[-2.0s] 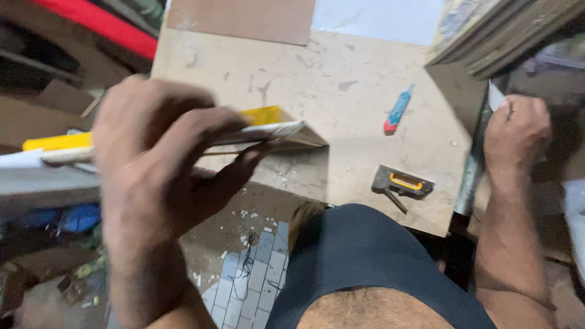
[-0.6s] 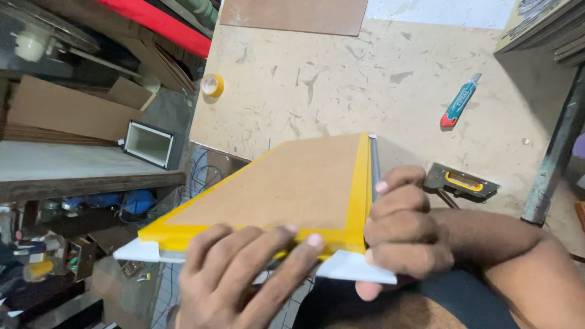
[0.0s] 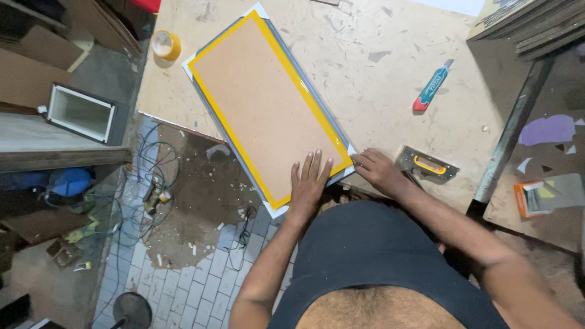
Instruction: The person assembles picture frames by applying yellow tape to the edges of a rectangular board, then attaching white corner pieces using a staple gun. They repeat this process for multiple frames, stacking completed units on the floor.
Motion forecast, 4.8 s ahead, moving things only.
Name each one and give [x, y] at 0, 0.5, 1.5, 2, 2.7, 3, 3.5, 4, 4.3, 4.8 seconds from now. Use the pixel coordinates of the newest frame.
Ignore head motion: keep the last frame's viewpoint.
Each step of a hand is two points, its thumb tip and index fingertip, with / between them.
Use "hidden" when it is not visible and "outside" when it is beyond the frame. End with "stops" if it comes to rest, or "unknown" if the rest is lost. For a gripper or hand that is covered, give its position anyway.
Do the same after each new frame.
picture frame with yellow-taped back: [270, 110] [243, 116] [232, 136] [250, 94] [341, 81] outside outside outside outside outside
white corner piece: [352, 157] [345, 160] [341, 160] [347, 148] [440, 95] [568, 264] hidden hidden hidden hidden
metal staple gun with yellow grip: [427, 166] [427, 166] [361, 169] [403, 158] outside stops
left hand: [320, 182]/[330, 157] [345, 172]/[342, 157] [339, 171]/[338, 159] [258, 135]/[234, 126] [296, 74]/[298, 75] [380, 172]/[383, 167] outside [402, 299]/[405, 285] [373, 289]/[375, 276] outside
right hand: [359, 172]/[355, 166] [367, 172]/[365, 160] [348, 173]/[363, 173] [396, 181]/[401, 171] [395, 269]/[398, 272] outside outside outside outside outside

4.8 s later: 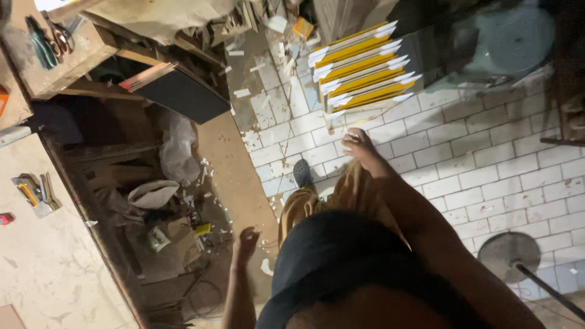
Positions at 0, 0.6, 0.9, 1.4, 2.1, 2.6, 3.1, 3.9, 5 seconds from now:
left hand: [263, 222]/[256, 214] [320, 169]/[317, 156] [312, 170]/[307, 161] [321, 157]/[314, 148] [299, 161]/[292, 157] [292, 142]/[285, 136] [272, 186]/[264, 179] [179, 272]/[164, 257] [69, 10]/[107, 15]
right hand: [344, 137]/[348, 123] [386, 129]/[384, 117] [405, 137]/[403, 127] [407, 155]/[407, 148] [432, 143]/[436, 134] [435, 146]/[439, 140] [399, 147]/[400, 135] [218, 30]/outside [132, 33]/[115, 18]

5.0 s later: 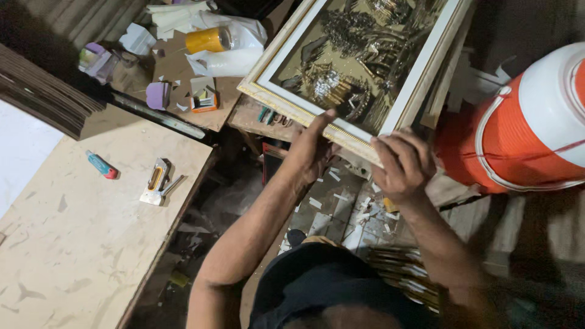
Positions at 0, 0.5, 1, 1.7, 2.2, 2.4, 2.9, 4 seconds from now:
cream picture frame with gold artwork: [361, 55] [367, 13] [335, 73] [88, 260] outside outside outside outside
left hand: [330, 113]/[326, 114] [353, 79]/[361, 91] [311, 165]/[312, 156] outside/[212, 322] outside outside outside outside
right hand: [370, 149]/[374, 141] [380, 127]/[390, 111] [435, 118]/[411, 102] [213, 220]/[202, 193] outside outside outside outside

